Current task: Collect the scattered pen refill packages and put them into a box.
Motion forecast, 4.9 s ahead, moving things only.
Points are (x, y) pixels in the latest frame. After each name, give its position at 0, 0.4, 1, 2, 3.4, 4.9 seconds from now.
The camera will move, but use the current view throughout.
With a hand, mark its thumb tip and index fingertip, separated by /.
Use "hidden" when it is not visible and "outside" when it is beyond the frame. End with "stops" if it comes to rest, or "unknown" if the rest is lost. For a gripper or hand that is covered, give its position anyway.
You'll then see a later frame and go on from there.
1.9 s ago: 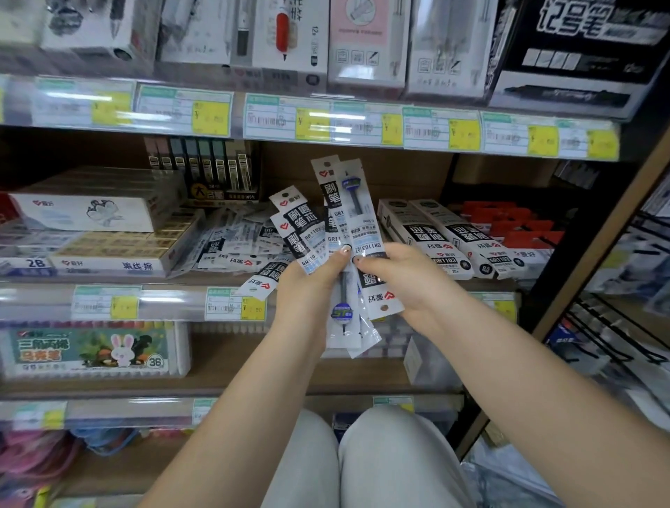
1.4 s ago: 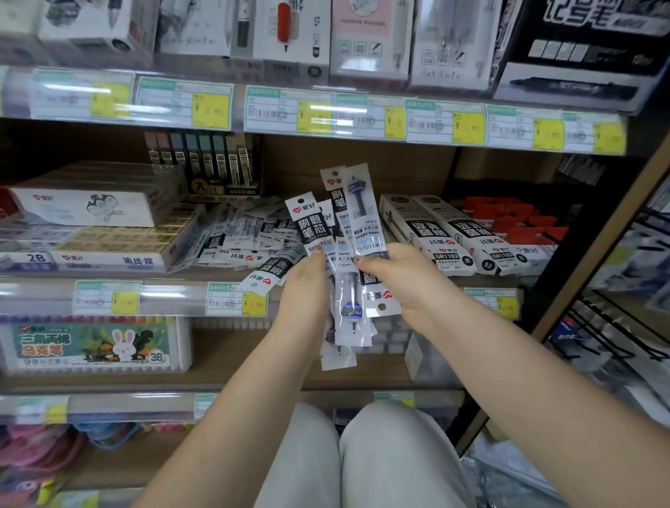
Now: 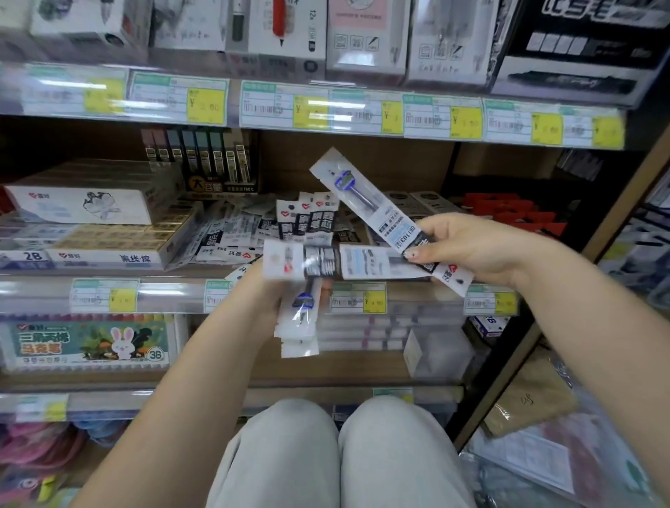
bunch of pen refill packages: (340, 257) (358, 277) (329, 282) (303, 275) (338, 284) (315, 256)
left hand: (322, 262)/(323, 260) (369, 290)/(372, 298) (329, 274)/(338, 274) (317, 272)/(321, 272) (348, 288)/(359, 277) (268, 245)/(263, 250)
right hand: (400, 262)/(388, 257) (392, 258)/(391, 255) (400, 298)/(399, 307) (393, 267)/(397, 267) (340, 260)/(339, 255) (386, 256)/(382, 253)

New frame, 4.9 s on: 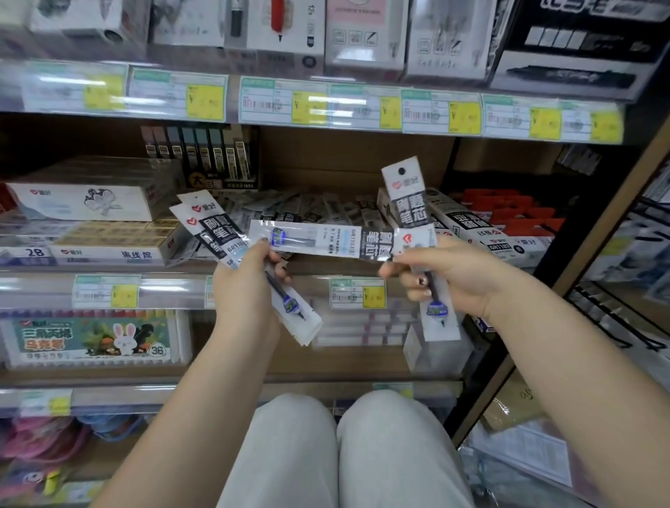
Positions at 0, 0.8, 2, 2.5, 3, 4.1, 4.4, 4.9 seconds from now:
bunch of pen refill packages: (314, 251) (355, 297) (358, 285) (358, 289) (361, 282) (339, 277) (343, 275) (366, 284)
left hand: (268, 241)/(263, 246) (333, 273)/(352, 301) (346, 258)/(366, 269) (345, 261)/(366, 269) (357, 273)/(368, 266) (346, 272)/(344, 258) (345, 271)/(343, 257) (373, 288)/(373, 270)
right hand: (385, 252)/(381, 248) (365, 261)/(365, 262) (352, 258)/(348, 251) (355, 260)/(352, 249) (361, 252)/(355, 244) (399, 235)/(367, 247) (395, 230)/(361, 238) (384, 246)/(360, 251)

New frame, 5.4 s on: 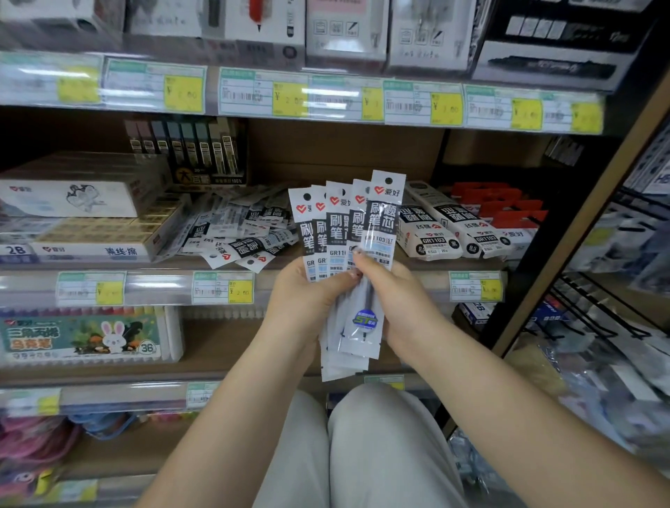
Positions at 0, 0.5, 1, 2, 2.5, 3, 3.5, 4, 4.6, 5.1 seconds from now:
bunch of pen refill packages: (351, 270) (358, 258) (397, 243) (477, 240) (487, 231) (461, 268) (449, 307) (475, 293) (524, 123) (508, 139)
white and black refill box: (424, 226) (424, 226) (424, 226) (429, 201) (439, 194) (402, 266) (389, 320) (399, 316) (414, 320) (419, 322)
left hand: (357, 275)/(356, 255) (352, 252)/(365, 243) (375, 218)/(388, 227) (393, 211)/(410, 191) (378, 183)/(408, 182) (350, 179)/(374, 190) (360, 253)/(388, 241) (368, 250)/(375, 247) (380, 259)/(380, 274) (395, 253)/(393, 275)
right hand: (349, 250)/(341, 246) (353, 245)/(340, 236) (384, 230)/(373, 226) (464, 232)/(452, 229) (457, 218)/(444, 219) (430, 231)/(410, 245) (416, 274)/(408, 300) (446, 251)/(417, 259) (480, 115)/(487, 98) (450, 155)/(480, 120)

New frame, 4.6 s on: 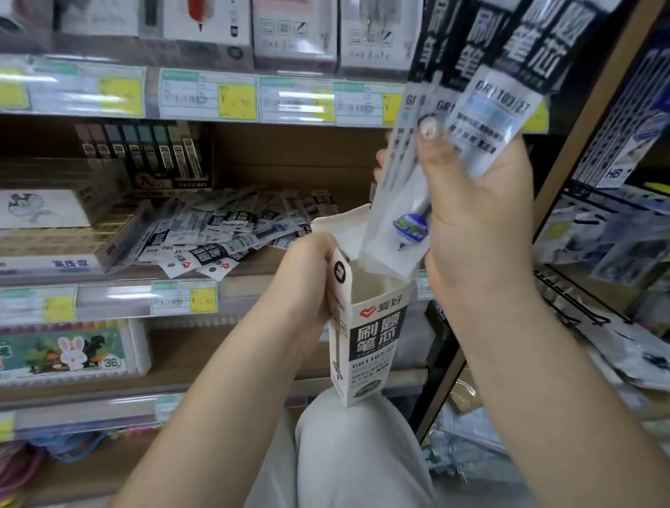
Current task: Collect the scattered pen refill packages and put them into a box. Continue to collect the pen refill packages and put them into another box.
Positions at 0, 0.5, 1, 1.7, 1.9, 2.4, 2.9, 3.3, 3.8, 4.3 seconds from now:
bunch of pen refill packages: (461, 126) (447, 141) (465, 135) (363, 277) (351, 258) (350, 200) (380, 219) (380, 210) hidden hidden
white and black refill box: (366, 325) (371, 326) (377, 330) (367, 321) (361, 316) (389, 211) (385, 222) (387, 214) (384, 216) (370, 210)
left hand: (340, 262)/(333, 279) (352, 256)/(347, 279) (354, 282)/(356, 275) (338, 257)/(350, 261) (324, 243)/(332, 245) (310, 198)/(334, 164) (348, 245)/(363, 198) (367, 242)/(360, 205) (317, 231)/(319, 220) (262, 251)/(260, 242)
right hand: (419, 118)/(426, 101) (394, 158)/(418, 122) (432, 152)/(423, 122) (368, 218)/(370, 197) (375, 224)/(375, 194) (372, 261)/(372, 184) (398, 208)/(350, 176) (400, 220)/(373, 174) (406, 219)/(372, 191) (304, 239)/(293, 218)

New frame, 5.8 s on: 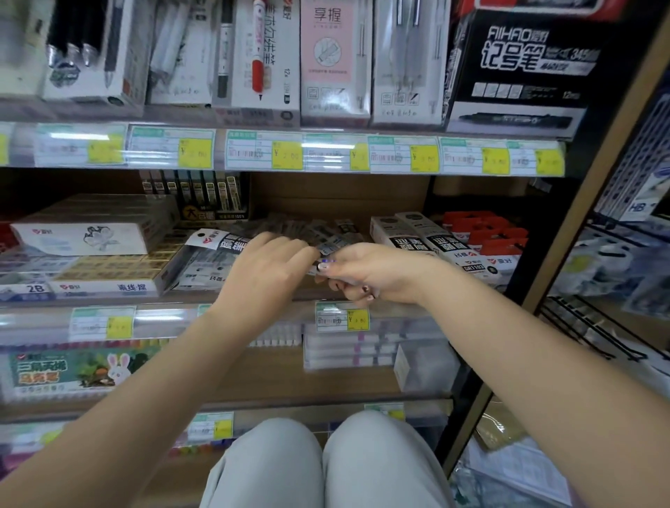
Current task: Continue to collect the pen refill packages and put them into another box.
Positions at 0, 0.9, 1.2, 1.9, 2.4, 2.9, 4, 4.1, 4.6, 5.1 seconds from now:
pair of pen refill packages: (246, 245) (293, 256) (301, 262) (333, 259) (374, 242) (378, 246) (385, 244) (384, 243) (397, 241) (389, 234)
pen refill package: hidden hidden hidden hidden hidden hidden hidden hidden (365, 260) (338, 255)
left hand: (294, 256)/(301, 258) (315, 269)/(325, 279) (316, 279)/(321, 278) (326, 281)/(344, 280) (336, 278)/(341, 250) (331, 280)/(330, 266) (351, 258)/(358, 266) (359, 253)/(361, 263) (343, 241)/(353, 239) (309, 219)/(330, 218)
right hand: (317, 267)/(318, 282) (326, 279)/(323, 293) (350, 276)/(337, 275) (330, 292)/(324, 280) (378, 267)/(374, 260) (384, 270)/(380, 263) (388, 265)/(385, 258) (387, 264)/(383, 259) (400, 258)/(396, 250) (389, 252)/(374, 239)

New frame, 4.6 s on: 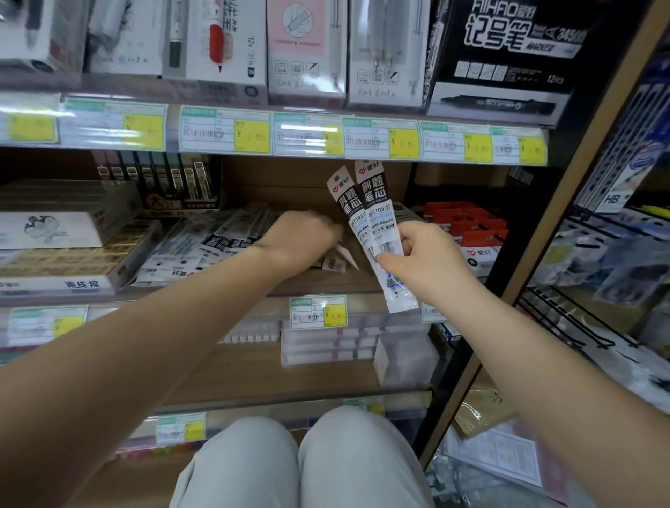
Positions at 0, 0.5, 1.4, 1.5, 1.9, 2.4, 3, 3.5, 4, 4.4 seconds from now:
pair of pen refill packages: (375, 233) (366, 226) (327, 292) (335, 286) (343, 294) (319, 307) (344, 275) (351, 269) (343, 283) (334, 306)
pen refill package: (343, 252) (310, 249) (338, 397) (337, 386) (296, 342) (303, 298) (312, 244) (294, 281) (243, 285) (233, 376)
pen refill package: hidden (283, 210) (283, 293) (291, 286) (303, 282) (284, 296) (302, 258) (311, 260) (315, 319) (330, 357)
left hand: (320, 232)/(330, 230) (278, 209)/(300, 208) (306, 297)/(327, 310) (300, 284)/(320, 283) (261, 239)/(294, 259) (234, 217)/(291, 242) (307, 266)/(338, 269) (309, 264)/(326, 264) (239, 245)/(270, 259) (290, 354)/(311, 347)
right hand: (379, 251)/(374, 242) (367, 244)/(351, 231) (330, 329)/(310, 328) (334, 320)/(317, 318) (338, 322)/(327, 319) (313, 343)/(294, 337) (335, 304)/(322, 295) (341, 300)/(330, 289) (361, 315)/(352, 314) (365, 325)/(358, 326)

